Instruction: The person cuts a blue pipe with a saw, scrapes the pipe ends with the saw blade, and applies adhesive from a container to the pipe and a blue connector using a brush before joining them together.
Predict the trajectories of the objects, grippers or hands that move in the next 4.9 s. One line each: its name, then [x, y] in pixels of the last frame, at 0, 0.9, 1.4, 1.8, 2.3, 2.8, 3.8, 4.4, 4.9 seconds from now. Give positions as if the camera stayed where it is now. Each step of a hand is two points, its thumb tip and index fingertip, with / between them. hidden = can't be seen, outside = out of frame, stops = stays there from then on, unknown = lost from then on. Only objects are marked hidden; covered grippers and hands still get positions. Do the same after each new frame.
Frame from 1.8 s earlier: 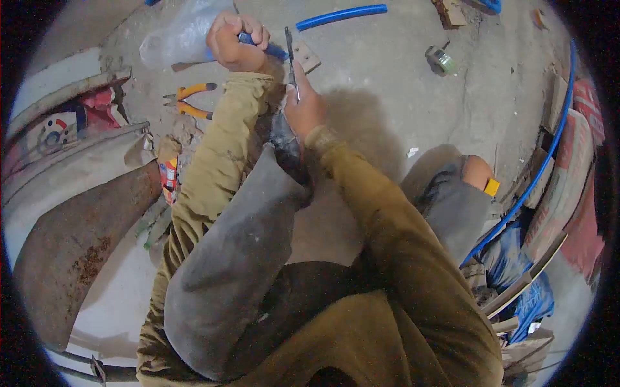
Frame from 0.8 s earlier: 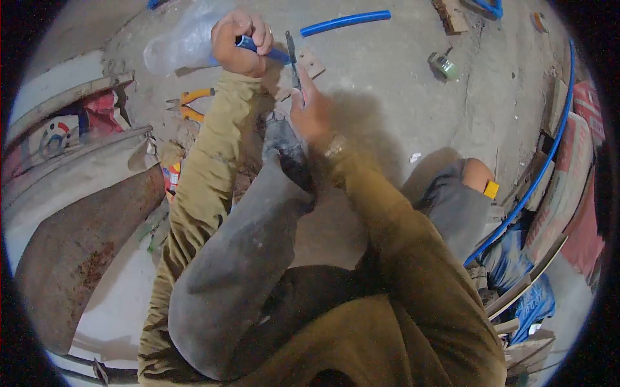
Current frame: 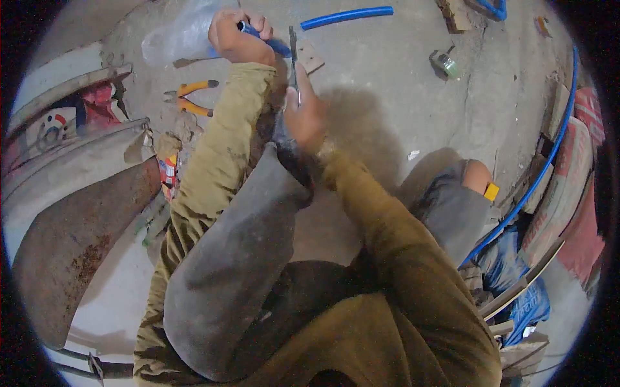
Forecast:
hacksaw blade with red grip: [294, 73] [298, 68] [295, 67] [293, 68] [295, 68] [296, 71] [295, 69] [317, 57] [374, 36]
short blue pipe: [264, 39] [266, 43] [271, 36] [271, 34] [268, 36] [276, 53] [247, 47] [244, 38] [328, 64]
left hand: [230, 13]/[239, 20] [239, 26]/[241, 29] [241, 13]/[243, 23] [237, 14]/[238, 20] [230, 14]/[233, 15] [246, 39]/[247, 46] [224, 31]/[231, 39] [267, 24]/[269, 27] [348, 86]/[333, 77]
right hand: [292, 94]/[300, 66] [298, 86]/[303, 59] [293, 85]/[302, 57] [291, 88]/[300, 60] [291, 84]/[303, 56] [298, 91]/[303, 63] [293, 88]/[302, 63] [319, 79]/[331, 65] [338, 38]/[346, 36]

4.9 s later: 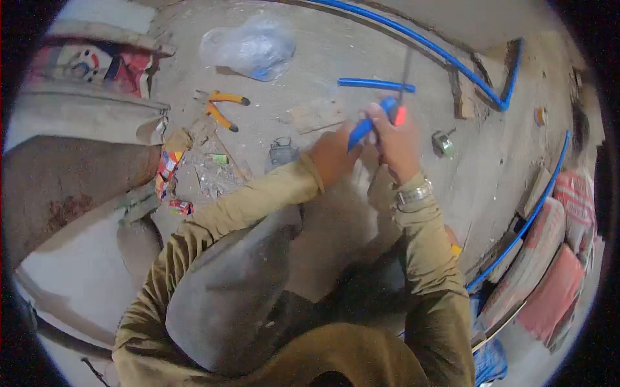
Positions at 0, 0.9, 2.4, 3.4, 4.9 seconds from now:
hacksaw blade with red grip: [400, 111] [335, 136] [365, 130] [354, 129] [326, 146]
short blue pipe: [368, 125] [248, 89] [304, 80] stops
short blue pipe: [376, 84] [376, 84] [267, 54] [262, 85] [267, 81]
left hand: [367, 144]/[357, 134] [257, 73]/[261, 74] [288, 62]/[286, 59] [266, 85]/[268, 74] [244, 60]/[261, 58]
right hand: [375, 105]/[379, 105] [343, 148]/[338, 130] [365, 133]/[363, 130] [355, 134]/[355, 132] [322, 152]/[323, 147]

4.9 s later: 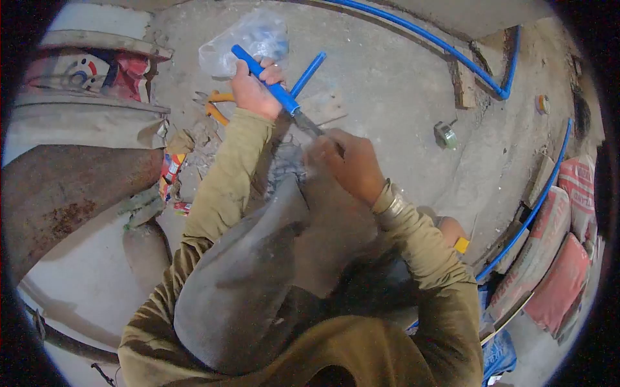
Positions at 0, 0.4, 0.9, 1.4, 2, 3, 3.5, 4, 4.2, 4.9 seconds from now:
hacksaw blade with red grip: [327, 141] [322, 151] [338, 171] [346, 137] [327, 123] stops
short blue pipe: [265, 79] [267, 77] [260, 81] [304, 82] [337, 100] [331, 98] [333, 96] [333, 98] [335, 97] [329, 98]
left hand: [240, 59]/[258, 57] [243, 54]/[257, 54] [213, 60]/[237, 68] [298, 68]/[309, 69] [314, 78]/[314, 93] [300, 76]/[305, 91] [303, 75]/[303, 89] [298, 72]/[299, 83] [301, 71]/[300, 82] [297, 75]/[299, 80]
right hand: [323, 148]/[325, 142] [322, 152]/[316, 155] [330, 148]/[311, 159] [337, 144]/[343, 128] [324, 134]/[334, 111] [318, 134]/[328, 133] [317, 129]/[328, 126] [317, 133]/[329, 129] [316, 135]/[326, 128] [316, 133]/[323, 135]

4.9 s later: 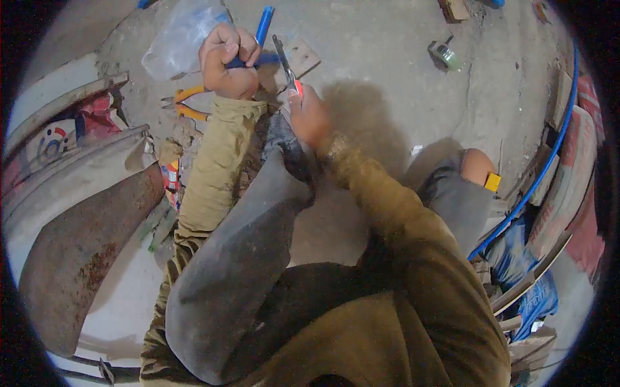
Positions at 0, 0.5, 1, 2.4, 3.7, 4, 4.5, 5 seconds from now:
short blue pipe: [253, 61] [252, 60] [247, 61] [251, 56] [260, 55] [261, 54] [262, 55] [268, 59]
left hand: [223, 47]/[231, 51] [221, 40]/[230, 51] [226, 45]/[230, 53] [226, 36]/[228, 45] [240, 31]/[243, 38] [245, 27]/[243, 37] [236, 33]/[238, 41] [255, 38]/[255, 42]

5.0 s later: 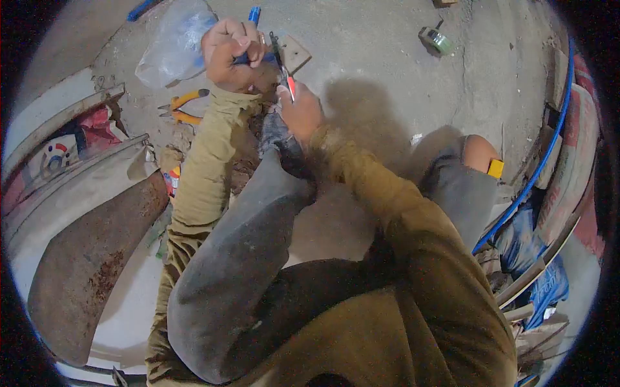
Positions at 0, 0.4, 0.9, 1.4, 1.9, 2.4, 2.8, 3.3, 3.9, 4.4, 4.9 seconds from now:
hacksaw blade with red grip: [288, 77] [287, 76] [292, 79] [288, 76] [287, 74] [290, 77] [286, 81] [288, 75] [311, 67] [313, 58] [296, 92]
short blue pipe: [253, 58] [255, 61] [259, 66] [257, 66] [249, 68] [249, 68] [238, 62] [221, 56] [225, 55] [227, 53] [237, 74]
left hand: [237, 39]/[239, 43] [239, 45]/[243, 48] [244, 55]/[241, 62] [243, 53]/[240, 63] [225, 52]/[228, 61] [237, 60]/[231, 66] [209, 48]/[216, 54] [169, 46]/[185, 54] [175, 46]/[193, 38] [162, 46]/[183, 37] [218, 56]/[232, 62]
right hand: [281, 90]/[290, 90] [281, 85]/[289, 89] [286, 88]/[295, 91] [282, 84]/[291, 88] [279, 81]/[290, 84] [284, 90]/[295, 91] [280, 89]/[294, 89] [280, 90]/[295, 83] [303, 92]/[305, 79] [295, 64]/[304, 62] [278, 96]/[276, 83]

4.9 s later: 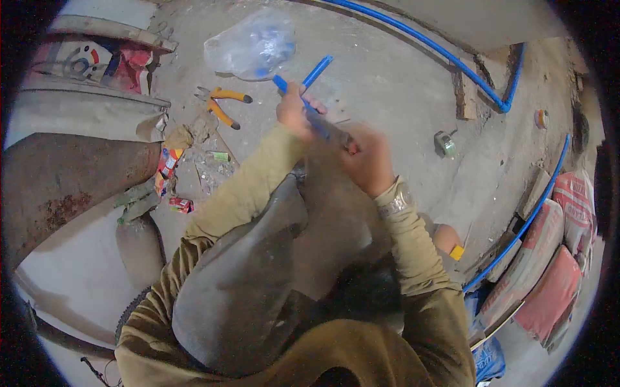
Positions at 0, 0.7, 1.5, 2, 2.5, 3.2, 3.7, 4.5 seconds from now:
hacksaw blade with red grip: [349, 145] [357, 148] [321, 141] [313, 150] [352, 156] [353, 145] [337, 143] [330, 133]
short blue pipe: [301, 104] [290, 97] [268, 93] [267, 90] [290, 93] [285, 120] [297, 106] [326, 97]
left hand: [295, 81]/[303, 93] [264, 70]/[283, 78] [242, 69]/[263, 72] [241, 66]/[258, 73] [295, 76]/[294, 62] [281, 117]/[300, 111] [307, 89]/[306, 113] [329, 74]/[325, 86]
right hand: [336, 141]/[337, 131] [332, 139]/[330, 143] [319, 135]/[315, 129] [309, 140]/[309, 139] [348, 131]/[340, 134] [347, 144]/[347, 141] [333, 144]/[333, 145] [326, 136]/[329, 137]

